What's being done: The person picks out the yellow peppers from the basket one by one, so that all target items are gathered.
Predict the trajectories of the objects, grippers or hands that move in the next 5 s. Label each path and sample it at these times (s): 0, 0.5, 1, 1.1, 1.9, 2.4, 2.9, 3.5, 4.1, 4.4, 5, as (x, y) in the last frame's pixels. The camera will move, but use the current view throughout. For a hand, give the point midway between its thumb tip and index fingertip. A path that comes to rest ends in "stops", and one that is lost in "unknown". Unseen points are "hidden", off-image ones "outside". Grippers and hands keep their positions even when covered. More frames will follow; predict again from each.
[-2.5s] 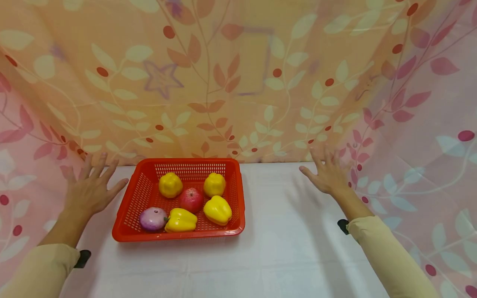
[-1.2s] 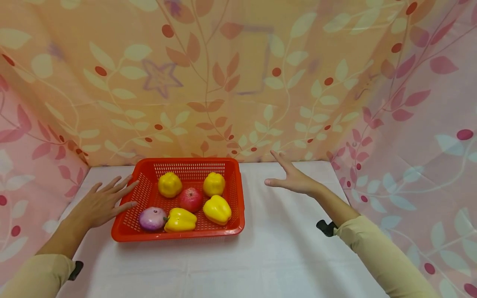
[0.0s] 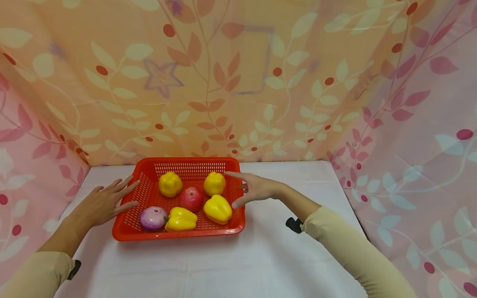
yellow bell pepper: (218, 209) (218, 209) (218, 209) (218, 209) (218, 209) (215, 209) (215, 208) (217, 203) (221, 192) (230, 185) (252, 166)
right hand: (226, 190) (217, 195) (209, 197) (208, 198) (206, 203) (208, 202) (209, 203) (210, 198) (215, 188) (224, 179) (250, 160)

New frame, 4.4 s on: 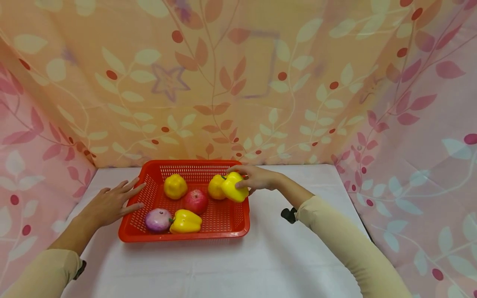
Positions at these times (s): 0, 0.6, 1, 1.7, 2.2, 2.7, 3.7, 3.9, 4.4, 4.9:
yellow bell pepper: (235, 187) (257, 169) (275, 162) (295, 174) (301, 181) (305, 185) stops
right hand: (229, 181) (255, 163) (276, 156) (296, 167) (303, 174) (309, 178) (309, 177) (310, 174) (302, 162) (277, 159)

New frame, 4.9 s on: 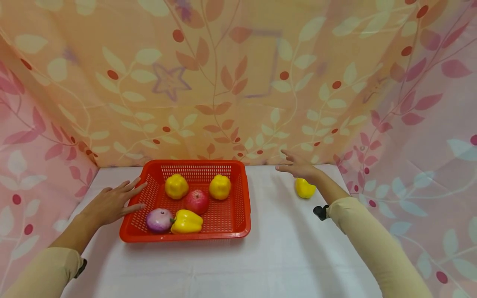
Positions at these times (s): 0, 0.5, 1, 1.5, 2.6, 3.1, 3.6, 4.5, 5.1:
yellow bell pepper: (220, 187) (220, 187) (220, 187) (220, 187) (220, 187) (220, 187) (220, 187) (216, 183) (224, 178)
right hand: (279, 159) (253, 162) (236, 165) (223, 169) (217, 176) (217, 178) (217, 181) (214, 179) (222, 173)

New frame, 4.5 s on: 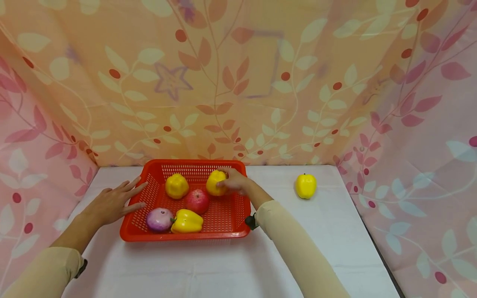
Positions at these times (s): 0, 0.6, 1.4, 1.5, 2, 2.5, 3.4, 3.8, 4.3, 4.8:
yellow bell pepper: (217, 183) (225, 177) (259, 170) (263, 171) (275, 177) (281, 181) stops
right hand: (214, 178) (223, 173) (260, 166) (264, 167) (275, 173) (282, 177) (285, 177) (284, 177) (286, 172) (282, 174)

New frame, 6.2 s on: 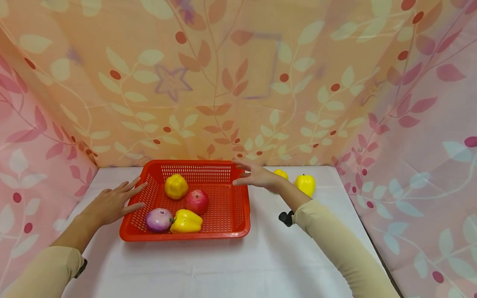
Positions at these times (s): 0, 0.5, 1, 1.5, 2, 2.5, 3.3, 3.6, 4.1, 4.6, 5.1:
yellow bell pepper: (186, 222) (186, 222) (186, 222) (186, 222) (186, 222) (185, 221) (186, 220) (189, 218) (210, 217) (238, 206) (270, 197)
right hand: (231, 172) (203, 193) (185, 211) (179, 214) (174, 217) (176, 218) (177, 218) (182, 216) (204, 215) (236, 204) (271, 192)

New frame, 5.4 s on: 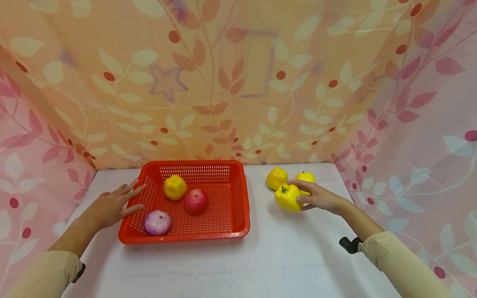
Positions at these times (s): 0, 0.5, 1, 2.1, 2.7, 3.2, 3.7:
yellow bell pepper: (289, 198) (309, 204) stops
right hand: (291, 193) (311, 199) (313, 201) (316, 185) (295, 155) (264, 147) (233, 152)

